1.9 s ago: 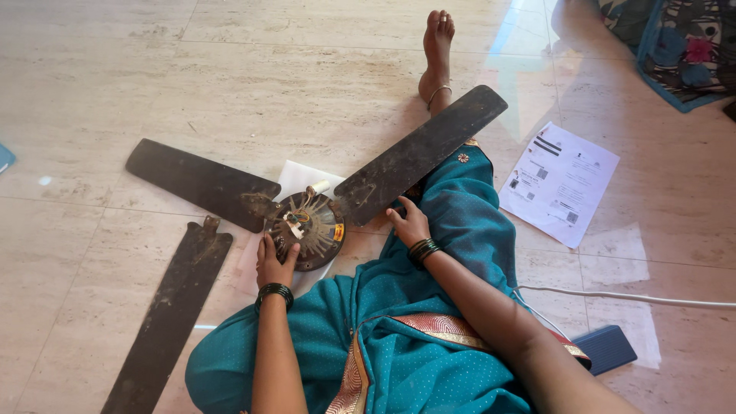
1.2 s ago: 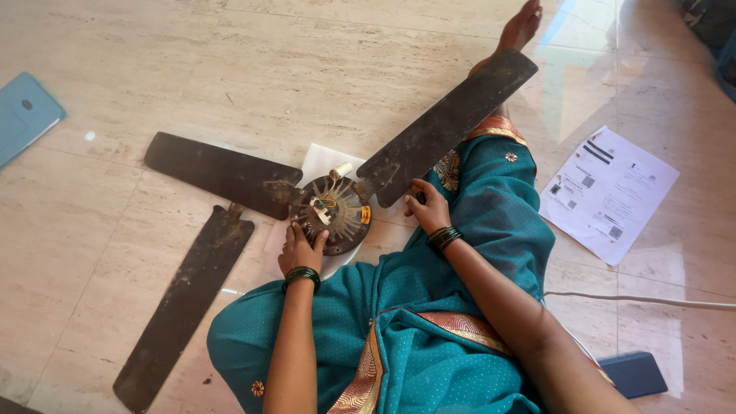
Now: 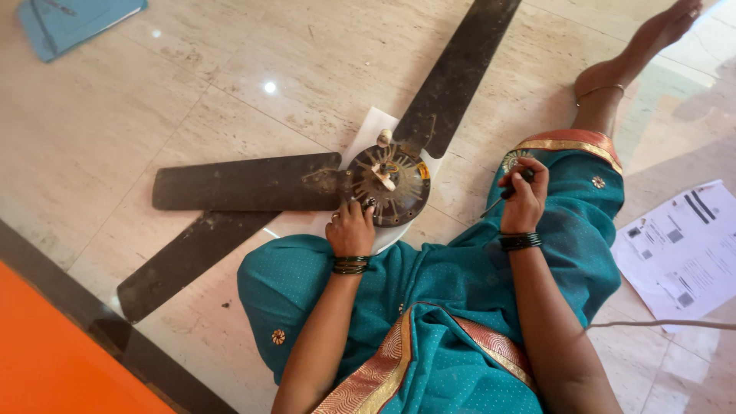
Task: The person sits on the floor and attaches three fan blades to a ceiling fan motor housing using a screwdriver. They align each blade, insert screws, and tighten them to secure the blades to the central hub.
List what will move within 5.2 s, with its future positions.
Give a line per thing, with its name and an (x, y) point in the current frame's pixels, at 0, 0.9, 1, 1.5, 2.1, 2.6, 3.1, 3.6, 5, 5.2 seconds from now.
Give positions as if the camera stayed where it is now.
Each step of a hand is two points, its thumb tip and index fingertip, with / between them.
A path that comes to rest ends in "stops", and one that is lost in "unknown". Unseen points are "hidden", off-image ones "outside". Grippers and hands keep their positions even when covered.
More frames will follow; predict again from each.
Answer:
black-handled screwdriver: (507, 192) (460, 199) (462, 198) (459, 195) (424, 153) (411, 151) (407, 150) (399, 161) (406, 151) (399, 151)
left hand: (372, 207)/(356, 209) (400, 222)/(359, 179) (401, 222)/(358, 179) (402, 215)/(361, 176) (404, 213)/(363, 178) stops
right hand: (518, 174)/(523, 160) (447, 197)/(459, 193) (450, 196)/(463, 193) (450, 194)/(465, 183) (417, 153)/(430, 141) (402, 153)/(414, 135) (407, 139)/(404, 130) (397, 159)/(394, 155) (420, 150)/(429, 154) (412, 149)/(423, 152)

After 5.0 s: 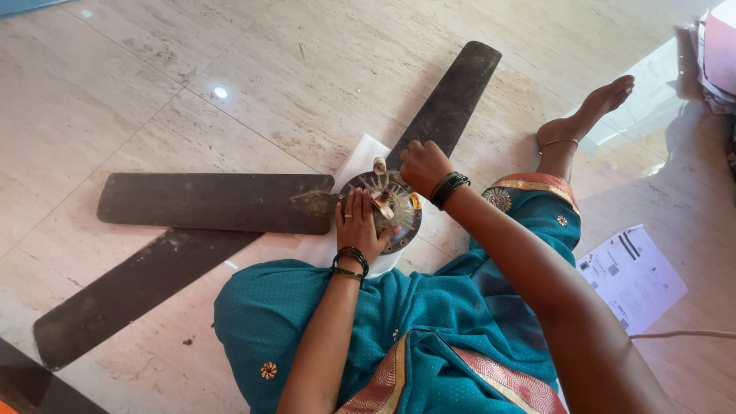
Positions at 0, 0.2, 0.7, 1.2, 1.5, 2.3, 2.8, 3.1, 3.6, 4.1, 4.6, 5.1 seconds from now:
right hand: (415, 172)/(423, 177) (409, 170)/(420, 174) (407, 171)/(420, 172) (420, 174)/(429, 176) (418, 176)/(428, 179) (417, 167)/(422, 170) (419, 166)/(415, 161) (423, 172)/(421, 169) (416, 167)/(419, 171) (418, 168)/(419, 169) (408, 167)/(415, 169) (403, 166)/(408, 170)

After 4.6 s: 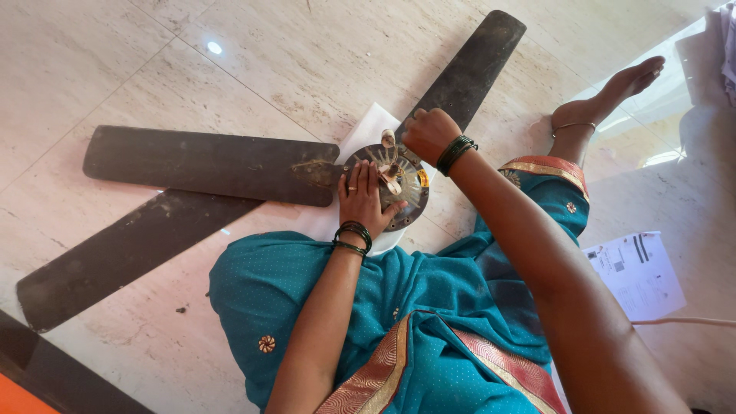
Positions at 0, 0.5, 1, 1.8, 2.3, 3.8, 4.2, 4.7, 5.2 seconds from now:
ceiling fan motor with two attached blades: (386, 186) (386, 185) (386, 185) (394, 177) (397, 175) (413, 182) stops
black-handled screwdriver: (404, 143) hidden hidden (457, 221) (455, 227) (448, 227) (449, 231) stops
left hand: (406, 204)/(370, 162) (406, 203)/(370, 162) (405, 201)/(370, 161) (392, 195)/(350, 165) (388, 213)/(353, 174) (195, 245)/(183, 238) (204, 266)/(189, 251) (221, 270)/(213, 254) (220, 272)/(217, 262)
right hand: (417, 140)/(424, 144) (412, 139)/(416, 144) (413, 146)/(420, 152) (454, 224)/(457, 219) (451, 229)/(453, 223) (446, 230)/(447, 224) (447, 235)/(448, 229) stops

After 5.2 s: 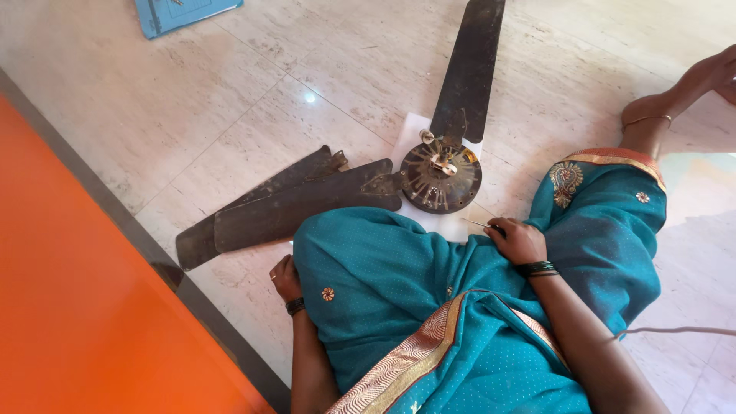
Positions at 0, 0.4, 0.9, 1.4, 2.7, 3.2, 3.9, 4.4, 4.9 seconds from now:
single dark fan blade: (259, 195) (259, 195) (259, 195) (267, 147) (294, 65) outside outside (557, 34) (593, 89)
black-handled screwdriver: (489, 227) (488, 225) (486, 223) (476, 228) (473, 229) (471, 230) (471, 228) (478, 224) (558, 206)
left hand: (296, 262)/(294, 254) (258, 250)/(250, 247) (267, 197)/(260, 190) (331, 173)/(303, 152) (341, 185)/(342, 151) (333, 155)/(342, 145) (311, 154)/(318, 144) (338, 111)/(342, 102) (546, 161)/(567, 162)
right hand: (487, 229)/(490, 224) (484, 227)/(489, 223) (483, 225)/(488, 222) (475, 230)/(478, 227) (472, 230)/(477, 229) (471, 231)/(475, 232) (470, 229)/(475, 229) (474, 225)/(479, 225) (540, 205)/(523, 205)

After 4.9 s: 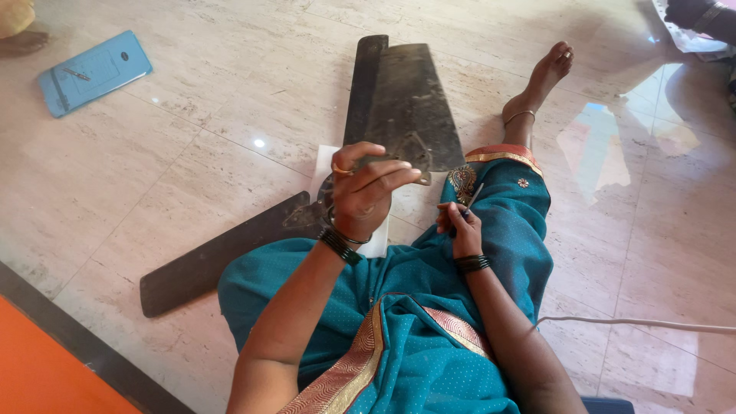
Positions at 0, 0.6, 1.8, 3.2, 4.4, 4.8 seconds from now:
ceiling fan motor with two attached blades: (336, 198) (336, 198) (336, 198) (351, 197) (353, 193) (352, 190)
single dark fan blade: (413, 112) (523, 178) (496, 179) (501, 181) (490, 183) (489, 181)
black-handled screwdriver: (469, 205) hidden (440, 216) (454, 217) (447, 216) (445, 214)
left hand: (405, 174)/(415, 174) (492, 209)/(510, 202) (392, 192)/(404, 188) (346, 240)/(329, 193) (357, 237)/(332, 191) (364, 230)/(333, 190)
right hand: (453, 207)/(441, 209) (437, 210)/(444, 201) (428, 219)/(429, 217) (439, 218)/(434, 211) (430, 218)/(428, 208) (429, 218)/(428, 208)

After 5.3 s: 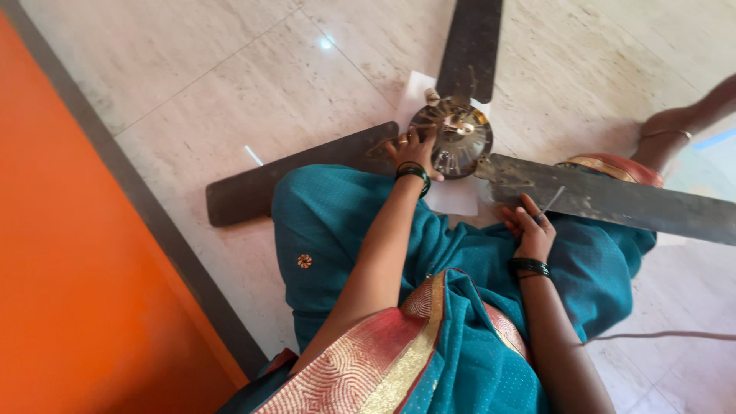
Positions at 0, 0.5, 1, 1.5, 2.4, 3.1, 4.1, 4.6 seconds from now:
ceiling fan motor with two attached blades: (451, 138) (455, 135) (466, 136) stops
single dark fan blade: (615, 201) (579, 194) (606, 198) (621, 220) (634, 225) (636, 225) (607, 283) (615, 275)
black-handled screwdriver: (543, 212) (548, 215) (544, 213) (522, 213) (534, 219) (557, 237) (566, 278) (575, 279)
left hand: (441, 182)/(433, 125) (438, 176)/(434, 131) (274, 215)/(266, 205) (266, 204)/(264, 200) (465, 191)/(468, 195) (494, 194)/(495, 198) (486, 190)/(485, 200) (490, 195)/(485, 208)
right hand: (521, 210)/(524, 196) (525, 211)/(529, 197) (520, 211)/(529, 195) (505, 216)/(520, 197) (514, 222)/(529, 203) (534, 236)/(552, 216) (540, 272)/(544, 255) (552, 270)/(553, 255)

